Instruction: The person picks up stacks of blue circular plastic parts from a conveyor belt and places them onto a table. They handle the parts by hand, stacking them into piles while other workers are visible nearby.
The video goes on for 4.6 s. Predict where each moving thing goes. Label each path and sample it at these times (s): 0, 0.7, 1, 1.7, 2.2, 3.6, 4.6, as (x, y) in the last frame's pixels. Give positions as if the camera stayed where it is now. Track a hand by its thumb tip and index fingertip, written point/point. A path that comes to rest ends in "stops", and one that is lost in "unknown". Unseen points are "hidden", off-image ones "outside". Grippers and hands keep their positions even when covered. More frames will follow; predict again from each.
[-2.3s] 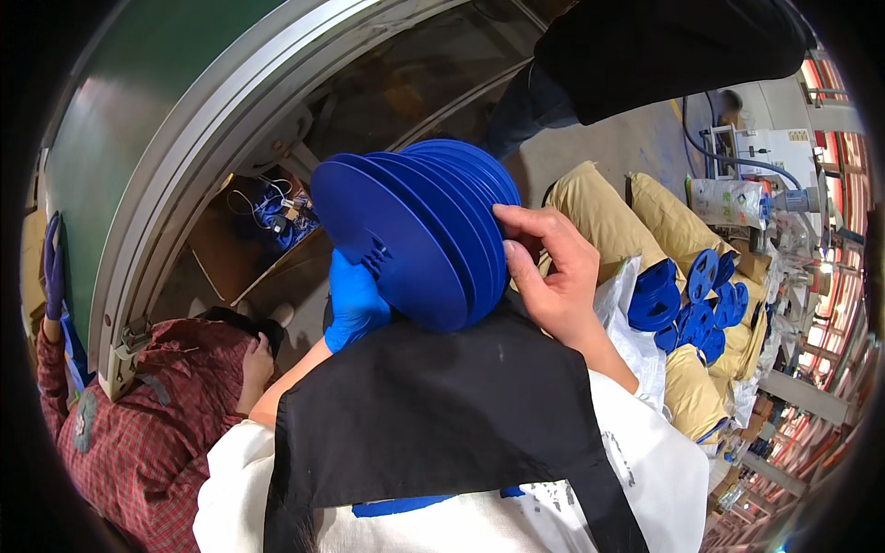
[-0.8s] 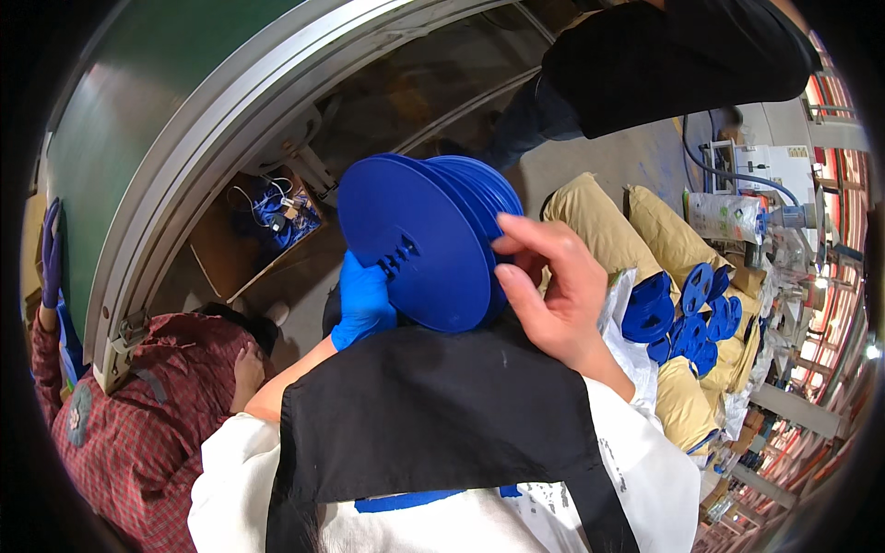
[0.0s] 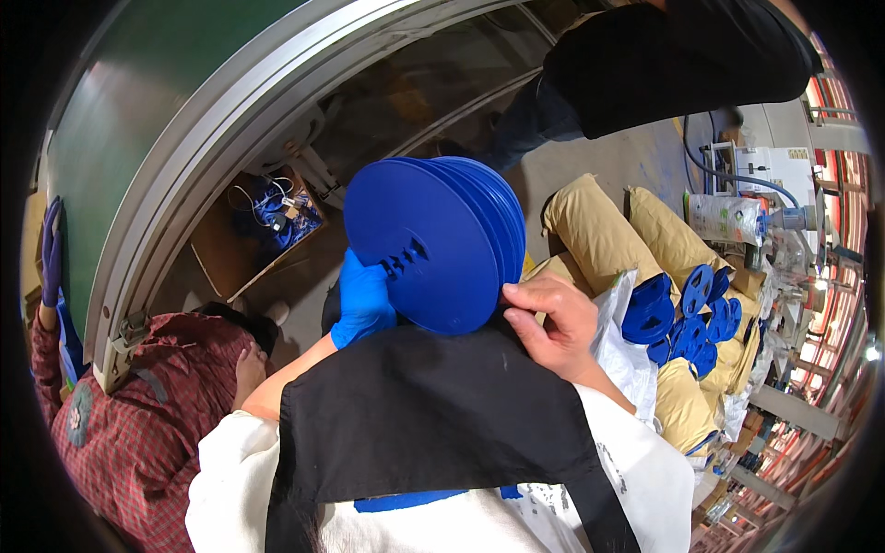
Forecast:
stack of blue plastic discs: (433, 245) (433, 250) (433, 243) (460, 243) (490, 251) (481, 260) (475, 250)
left hand: (387, 250)/(381, 227) (381, 251)/(371, 227) (385, 253)/(378, 225) (395, 247)/(390, 213) (432, 234)/(432, 203) (426, 243)/(427, 216) (420, 245)/(419, 219)
right hand: (504, 304)/(508, 284) (503, 285)/(503, 245) (512, 275)/(501, 220) (576, 247)/(574, 197) (541, 217)/(517, 183) (557, 226)/(530, 199) (548, 213)/(523, 192)

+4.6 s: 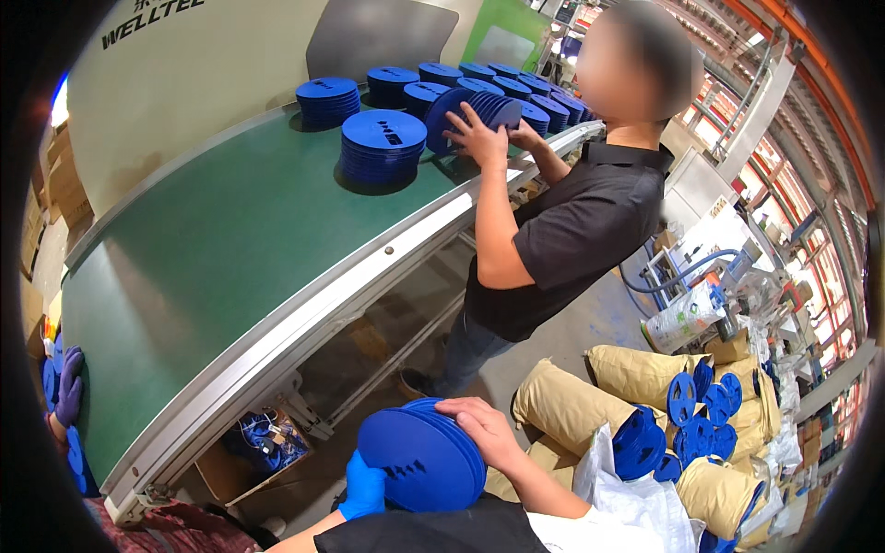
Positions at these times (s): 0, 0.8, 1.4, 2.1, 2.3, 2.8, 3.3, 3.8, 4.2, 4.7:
stack of blue plastic discs: (422, 455) (421, 450) (418, 447) (417, 414) (423, 398) (413, 399) (400, 395) (421, 400) (431, 405) (447, 430)
left hand: (384, 459)/(380, 440) (387, 456)/(382, 434) (382, 456)/(378, 434) (376, 414)/(390, 404) (388, 408)/(402, 400) (371, 411)/(394, 401) (367, 413)/(382, 403) (377, 408)/(390, 395) (383, 402)/(399, 394) (426, 433)/(411, 406)
right hand: (457, 417)/(439, 407) (464, 428)/(453, 413) (467, 414)/(452, 404) (511, 396)/(506, 373) (507, 393)/(505, 366) (499, 365)/(493, 348) (504, 374)/(502, 361) (483, 386)/(481, 372) (526, 372)/(522, 360) (503, 417)/(473, 409)

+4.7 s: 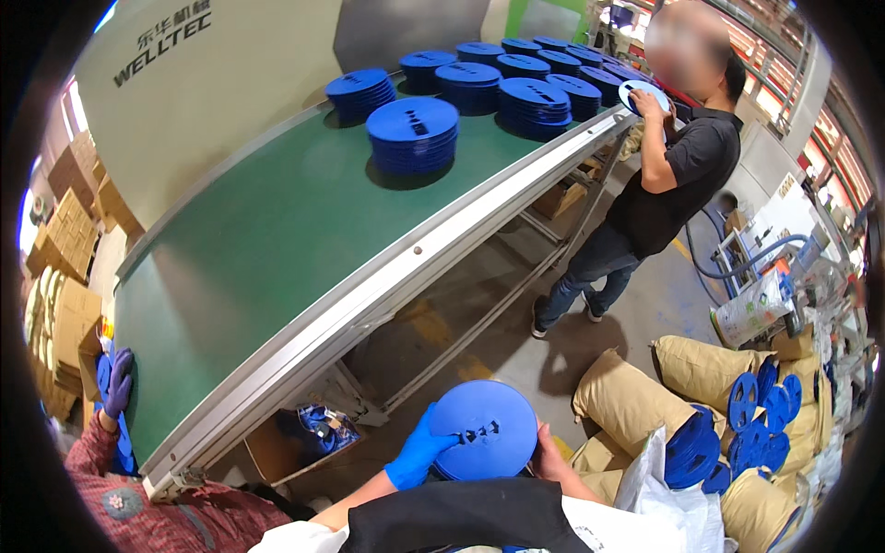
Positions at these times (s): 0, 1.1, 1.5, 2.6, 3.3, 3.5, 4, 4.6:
stack of blue plastic discs: (483, 431) (398, 87) (384, 110) (378, 112) (380, 112) (373, 115) (380, 111) (385, 110)
stack of blue plastic discs: (412, 135) (412, 135) (412, 135) (420, 143) (426, 132) (421, 138) (427, 131) (434, 127)
left hand: (459, 434)/(449, 404) (339, 110)/(353, 105) (355, 121)/(354, 126) (353, 127)/(352, 122) (355, 134)/(359, 128) (349, 139)/(352, 135) (359, 137)/(367, 134) (369, 140)/(376, 135)
right hand: (542, 423)/(515, 409) (421, 19)/(405, 47) (379, 55)/(374, 79) (426, 88)/(399, 105) (467, 142)/(458, 157) (459, 141)/(452, 156) (475, 149)/(467, 137) (459, 156)/(458, 128)

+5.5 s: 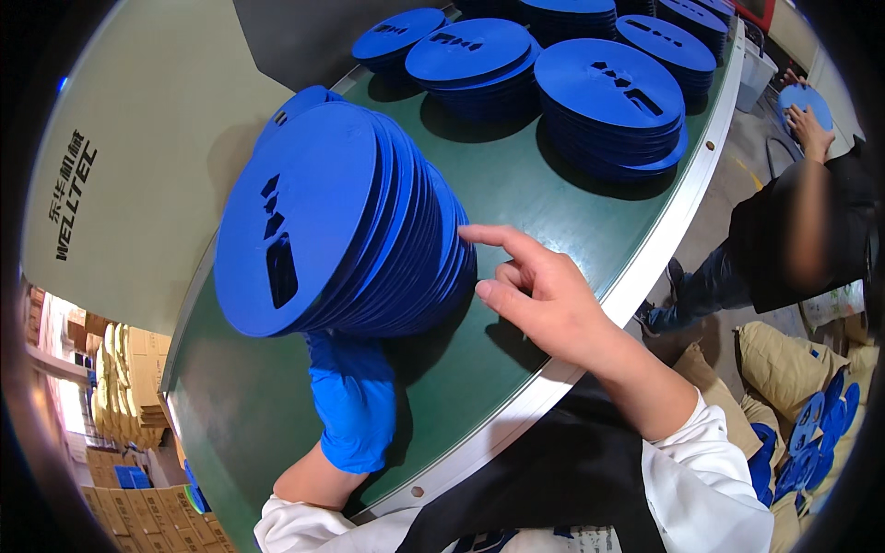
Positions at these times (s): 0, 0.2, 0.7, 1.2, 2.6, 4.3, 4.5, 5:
stack of blue plastic discs: (325, 224) (324, 223) (325, 221) (327, 220) (323, 225) (422, 150) (421, 144) (363, 204)
stack of blue plastic discs: (412, 276) (410, 275) (410, 276) (412, 274) (398, 279) (398, 279) (398, 279) (402, 294)
left hand: (308, 324)/(330, 279) (308, 324)/(327, 281) (310, 323)/(328, 281) (315, 320)/(330, 276) (216, 285)/(238, 235) (181, 275)/(208, 208) (180, 272)/(201, 204) (271, 245)/(296, 210)
right hand: (482, 292)/(468, 237) (482, 290)/(467, 237) (487, 283)/(475, 239) (485, 282)/(473, 239) (416, 241)/(422, 154) (576, 94)/(522, 81) (565, 106)/(512, 108) (474, 159)/(429, 174)

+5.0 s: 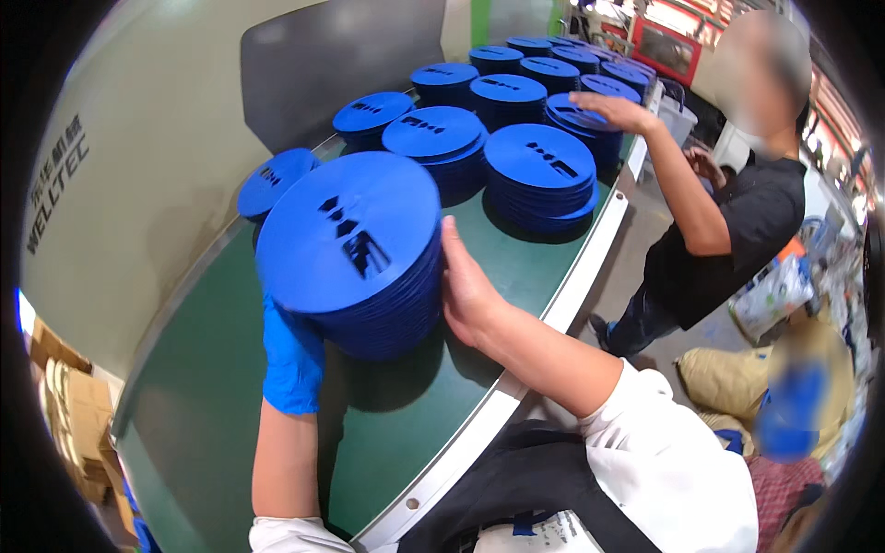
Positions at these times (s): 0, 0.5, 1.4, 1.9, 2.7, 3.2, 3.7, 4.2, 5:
stack of blue plastic discs: (354, 249) (325, 255) (300, 282) (300, 274) (295, 280) (304, 266) (296, 270) (302, 262) (306, 266)
stack of blue plastic discs: (380, 329) (378, 313) (367, 322) (364, 319) (361, 320) (369, 320) (361, 323) (368, 320) (374, 326)
left hand: (268, 277)/(286, 253) (271, 280)/(286, 263) (281, 278)/(286, 261) (302, 282)/(296, 266) (282, 288)/(284, 270) (266, 291)/(268, 273) (266, 298)/(271, 278) (265, 303)/(276, 278) (283, 323)/(292, 297)
right hand: (449, 213)/(406, 229) (431, 235)/(416, 244) (488, 358)/(487, 330) (485, 356)/(483, 331) (485, 357)/(485, 335) (494, 356)/(493, 328) (493, 357)/(494, 328) (460, 261)/(443, 250) (445, 270)/(428, 268)

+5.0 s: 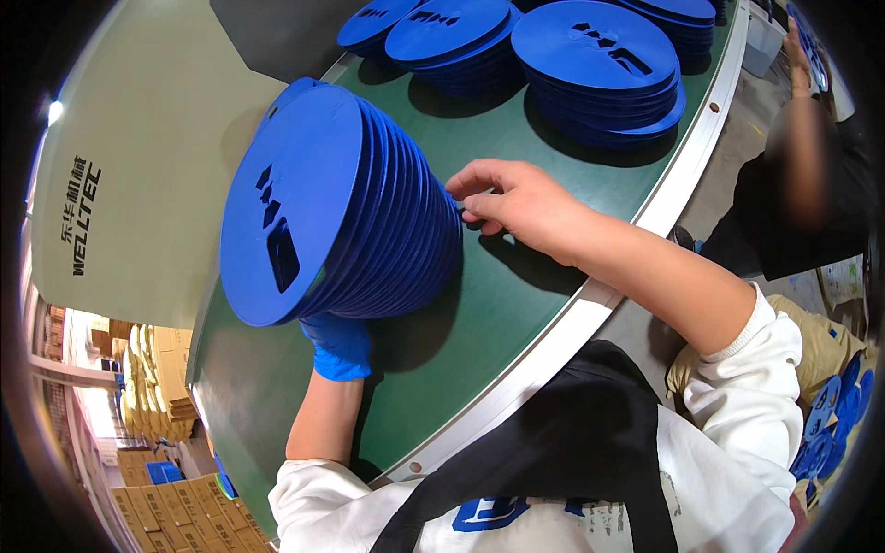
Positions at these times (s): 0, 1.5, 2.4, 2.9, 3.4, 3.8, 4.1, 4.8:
right hand: (464, 201)/(447, 197) (465, 206)/(444, 180) (464, 209)/(440, 172) (471, 194)/(453, 153) (463, 199)/(455, 147) (463, 198)/(457, 149) (464, 194)/(463, 144) (461, 190)/(458, 160)

